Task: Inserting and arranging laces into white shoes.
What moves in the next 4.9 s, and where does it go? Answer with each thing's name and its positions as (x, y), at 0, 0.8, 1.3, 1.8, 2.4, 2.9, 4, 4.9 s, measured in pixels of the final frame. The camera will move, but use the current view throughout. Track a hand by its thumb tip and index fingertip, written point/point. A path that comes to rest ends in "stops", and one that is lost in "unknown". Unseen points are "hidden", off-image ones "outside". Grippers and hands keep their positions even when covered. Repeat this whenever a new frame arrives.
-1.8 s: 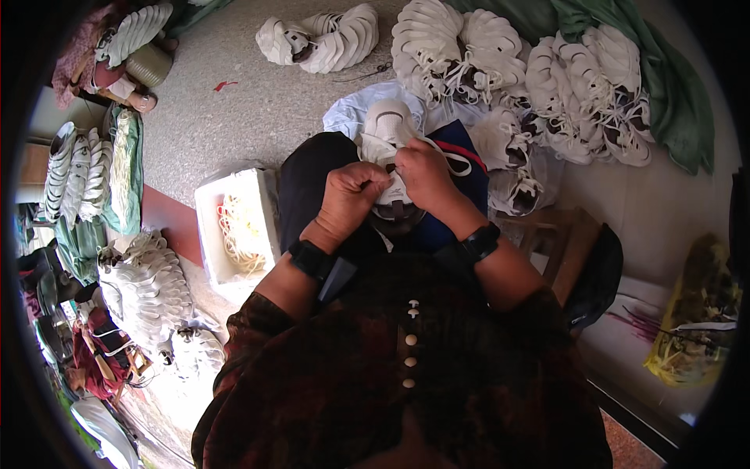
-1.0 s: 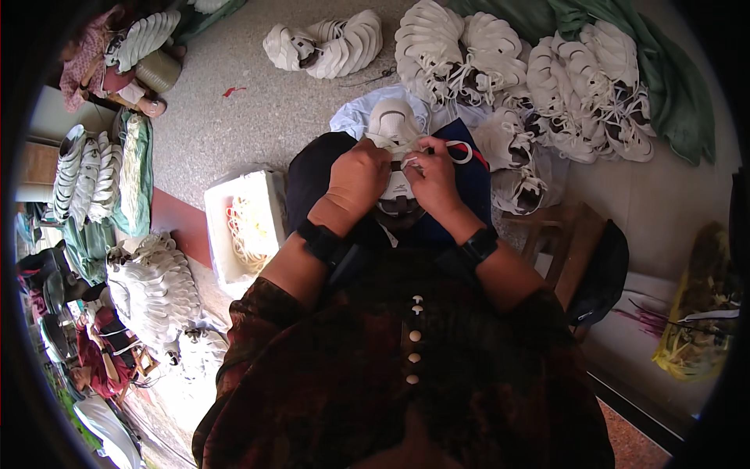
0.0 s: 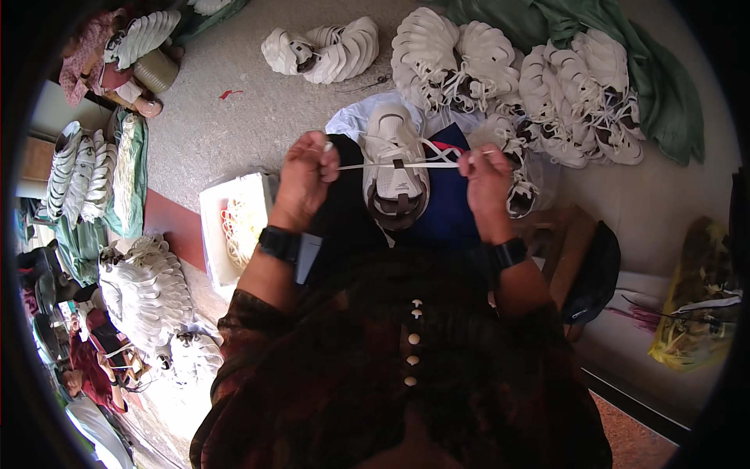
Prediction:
left hand: (317, 139)/(316, 147) (373, 155)/(368, 148) (374, 153)/(368, 154) (367, 157)/(366, 143) (319, 167)/(319, 162) (369, 167)/(372, 153) (378, 170)/(379, 166) (370, 155)/(373, 150)
right hand: (480, 154)/(481, 160) (424, 151)/(426, 152) (417, 149)/(417, 158) (419, 154)/(429, 163) (474, 166)/(478, 160) (425, 171)/(425, 151) (433, 181)/(421, 171) (414, 164)/(412, 157)

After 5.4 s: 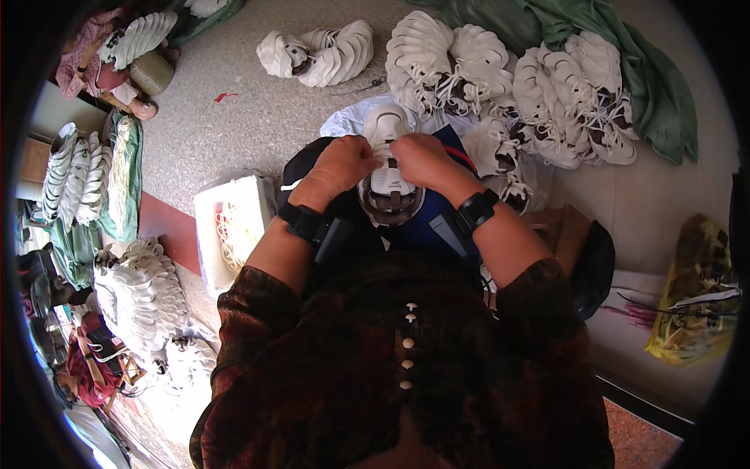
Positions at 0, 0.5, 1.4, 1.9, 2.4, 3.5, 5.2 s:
white shoelace: (386, 155) (388, 154) (383, 153) (393, 158) (392, 160) (398, 157) (370, 163)
left hand: (376, 164)/(365, 161) (376, 166)/(367, 162) (338, 151)/(338, 153) (318, 179)/(314, 179) (226, 225)/(226, 224) (386, 181)/(386, 178) (333, 152)/(333, 152)
right hand: (404, 160)/(403, 159) (408, 156)/(407, 147) (406, 155)/(416, 149) (432, 155)/(436, 159) (545, 190)/(546, 190) (415, 157)/(423, 161) (382, 168)/(384, 169)

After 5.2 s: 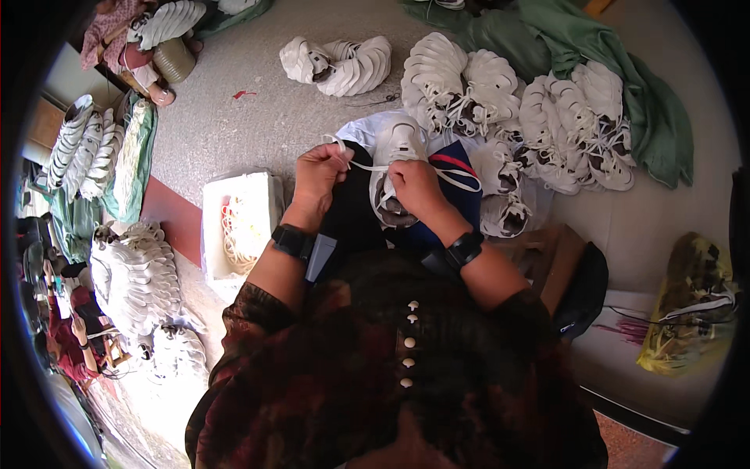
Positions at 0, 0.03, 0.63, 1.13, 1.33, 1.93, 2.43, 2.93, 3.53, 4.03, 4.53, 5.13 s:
white shoelace: (382, 168) (379, 168) (387, 161) (374, 150) (372, 148) (417, 168) (434, 171) (429, 172) (405, 170) (403, 171) (408, 168) (409, 168)
left hand: (349, 154)/(349, 154) (356, 157)/(355, 157) (379, 162)/(377, 159) (387, 175)/(378, 177) (381, 177)/(377, 174) (381, 174)/(374, 170) (405, 179)/(395, 177) (408, 176)/(397, 170) (299, 165)/(296, 166) (271, 185)/(269, 185) (343, 189)/(340, 195) (405, 191)/(405, 193)
right hand: (392, 174)/(394, 175) (392, 175)/(394, 176) (395, 177)/(397, 175) (398, 173)/(395, 171) (393, 174)/(393, 172) (467, 165)/(466, 170) (435, 198)/(435, 207) (437, 196)/(444, 207) (493, 191)/(492, 192) (518, 199)/(518, 199) (438, 179)/(444, 183) (418, 178)/(420, 176)

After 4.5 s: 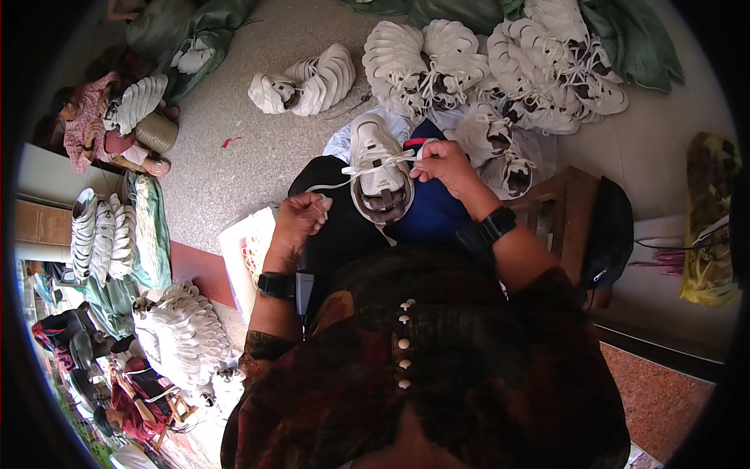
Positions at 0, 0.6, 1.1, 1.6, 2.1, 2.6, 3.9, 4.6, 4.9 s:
white shoe upper: (380, 166) (378, 162) (375, 155) (372, 169) (375, 159) (376, 156) (385, 164) (473, 102) (475, 118)
white shoelace: (382, 163) (383, 163) (396, 157) (358, 165) (379, 158) (386, 154) (408, 147) hidden hidden
left hand: (327, 202)/(327, 208) (387, 186)/(388, 187) (397, 177)/(396, 183) (285, 175)/(284, 176) (353, 178)/(351, 174) (355, 172)/(352, 169) (332, 178)/(327, 167) (388, 203)/(391, 183) (383, 207)/(388, 193)
right hand: (416, 164)/(423, 165) (399, 169)/(400, 166) (403, 170)/(409, 172) (378, 170)/(380, 172) (369, 189)/(371, 186) (376, 186)/(369, 180) (404, 212)/(400, 198) (501, 131)/(510, 101) (501, 142)/(513, 113)

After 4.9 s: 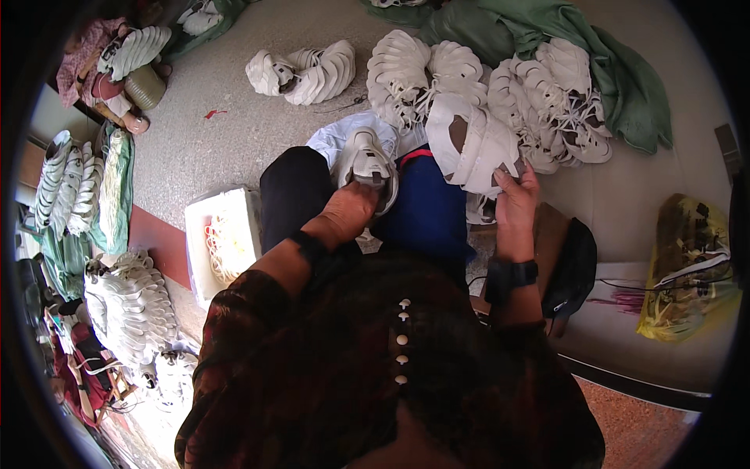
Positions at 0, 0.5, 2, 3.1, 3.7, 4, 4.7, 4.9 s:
white shoe upper: (471, 143) (416, 137) (470, 143) stops
white shoelace: hidden (434, 119) (477, 149) (477, 149) hidden hidden hidden hidden
white shoe upper: (367, 166) (309, 115) (372, 167) (375, 162) (370, 164) (371, 163) (362, 163) (363, 161)
blue cloth with red trim: (429, 205) (429, 205) (435, 218) (459, 191) (457, 194) (455, 200) (440, 180) (440, 180)
left hand: (365, 210)/(372, 198) (316, 155)/(301, 136) (362, 222)/(366, 199) (376, 214)/(382, 191) (379, 217)/(382, 193) (374, 218)/(378, 195) (383, 213)/(393, 200) (381, 225)/(383, 219)
right hand: (496, 171)/(511, 146) (415, 183)/(419, 163) (426, 245)/(444, 237) (476, 170)/(472, 164) (456, 258)/(453, 237) (419, 209)/(421, 186) (379, 173)/(390, 164) (387, 172)/(393, 163)

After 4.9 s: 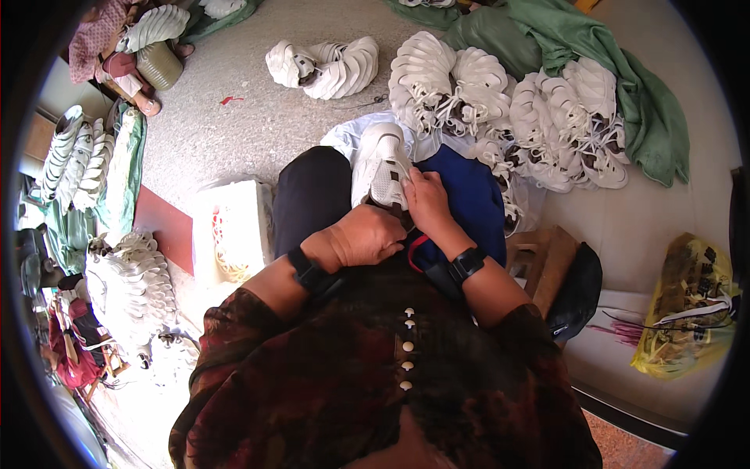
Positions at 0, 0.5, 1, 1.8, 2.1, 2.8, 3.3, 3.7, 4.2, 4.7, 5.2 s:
white shoelace: hidden hidden hidden hidden hidden (230, 222) (297, 230) (354, 202) (379, 202) (376, 166) (375, 163)
left hand: (393, 235)/(396, 230) (362, 212)/(361, 178) (362, 204)/(358, 177) (256, 239)/(255, 228) (256, 234)/(254, 220) (238, 224)/(238, 220) (392, 225)/(402, 215) (279, 204)/(280, 205) (386, 198)/(387, 181) (361, 174)/(363, 172) (363, 165)/(364, 165)
right hand: (404, 180)/(411, 170) (378, 208)/(382, 173) (395, 181)/(399, 163) (468, 175)/(473, 166) (468, 176)/(475, 166) (461, 175)/(468, 162) (382, 210)/(369, 196) (424, 208)/(423, 212) (386, 201)/(388, 201) (388, 170)/(400, 165) (383, 167)/(390, 165)

